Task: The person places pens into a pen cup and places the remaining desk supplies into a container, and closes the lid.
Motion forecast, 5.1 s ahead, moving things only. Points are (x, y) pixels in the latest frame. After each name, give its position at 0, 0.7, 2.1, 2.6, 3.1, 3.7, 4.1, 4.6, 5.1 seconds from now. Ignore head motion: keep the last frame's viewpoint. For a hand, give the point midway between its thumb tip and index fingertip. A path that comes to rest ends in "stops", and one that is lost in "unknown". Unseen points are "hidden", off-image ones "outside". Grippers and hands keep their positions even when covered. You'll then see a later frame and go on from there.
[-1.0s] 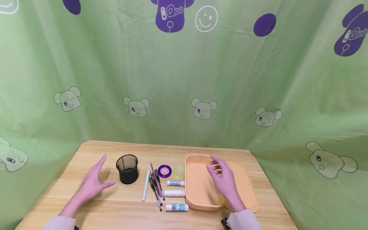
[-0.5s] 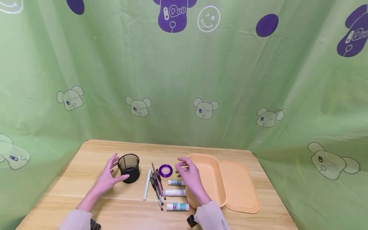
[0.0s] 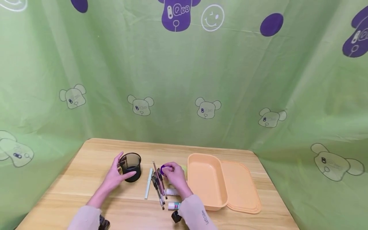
black mesh pen cup: (131, 167) (131, 167) (131, 167) (131, 167) (131, 168) (133, 171) (137, 174) stops
pale blue pen: (148, 183) (148, 183) (145, 183) (147, 180) (151, 168) (154, 156) (154, 154) (154, 155) (153, 158)
left hand: (138, 161) (140, 160) (140, 160) (141, 161) (140, 161) (142, 164) (147, 168) stops
right hand: (173, 166) (159, 176) (155, 183) (158, 179) (161, 167) (162, 156) (162, 154) (162, 154) (161, 157)

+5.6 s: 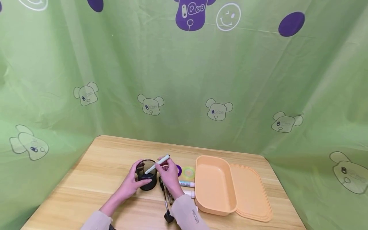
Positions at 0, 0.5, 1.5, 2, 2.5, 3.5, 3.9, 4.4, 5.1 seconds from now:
pale blue pen: (157, 164) (150, 170) stops
black capped gel pen: (164, 194) (164, 194) (164, 194) (164, 194) (163, 194) (166, 181) (169, 171) (169, 168) (167, 163)
left hand: (157, 169) (156, 169) (157, 169) (157, 169) (157, 169) (157, 169) (158, 170) (159, 172) (162, 174)
right hand: (166, 161) (166, 161) (172, 181) (171, 185) (171, 187) (176, 172) (182, 161) (183, 158) (183, 155)

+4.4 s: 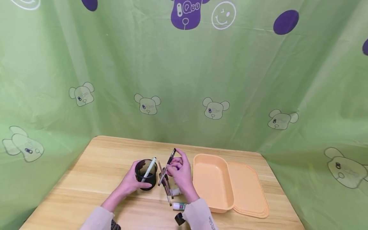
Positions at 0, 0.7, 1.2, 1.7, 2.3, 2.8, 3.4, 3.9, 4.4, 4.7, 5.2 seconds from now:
black capped gel pen: (167, 167) (165, 162) (160, 166) (156, 169) stops
black capped gel pen: (166, 190) (166, 190) (166, 190) (166, 190) (166, 190) (166, 190) (166, 190) (163, 193) (164, 191) (165, 184) (166, 180)
right hand: (181, 157) (181, 153) (176, 157) (171, 161) (169, 164) (173, 171) (171, 179) (169, 184) (170, 182) (172, 178) (175, 168)

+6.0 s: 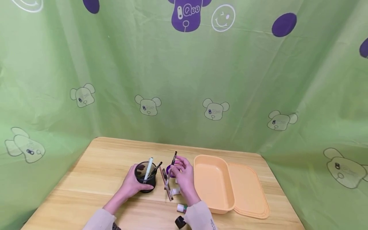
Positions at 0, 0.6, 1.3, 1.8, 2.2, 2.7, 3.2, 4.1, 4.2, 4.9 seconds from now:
black capped gel pen: (170, 170) (173, 166) (172, 164) (169, 163) (166, 165) (163, 168) (160, 169) (157, 173) (157, 173) (153, 172)
right hand: (183, 161) (186, 158) (186, 157) (182, 158) (181, 159) (177, 162) (172, 166) (170, 168) (171, 168) (173, 175)

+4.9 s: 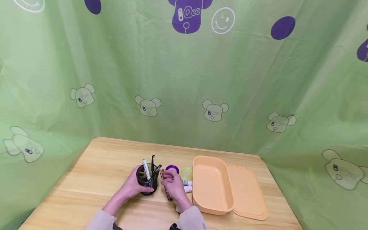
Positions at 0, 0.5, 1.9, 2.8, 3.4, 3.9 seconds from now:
red striped pencil: (164, 184) (164, 184) (158, 187) (158, 187) (163, 179) (166, 170)
right hand: (172, 176) (171, 178) (167, 189) (166, 188) (170, 179) (174, 173)

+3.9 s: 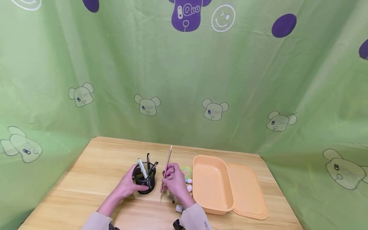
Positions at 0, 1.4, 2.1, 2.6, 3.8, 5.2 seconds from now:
red striped pencil: (166, 169) (168, 161) (164, 164) (160, 169) (158, 173) (156, 173)
right hand: (174, 173) (175, 162) (169, 166) (165, 169) (170, 171) (175, 183)

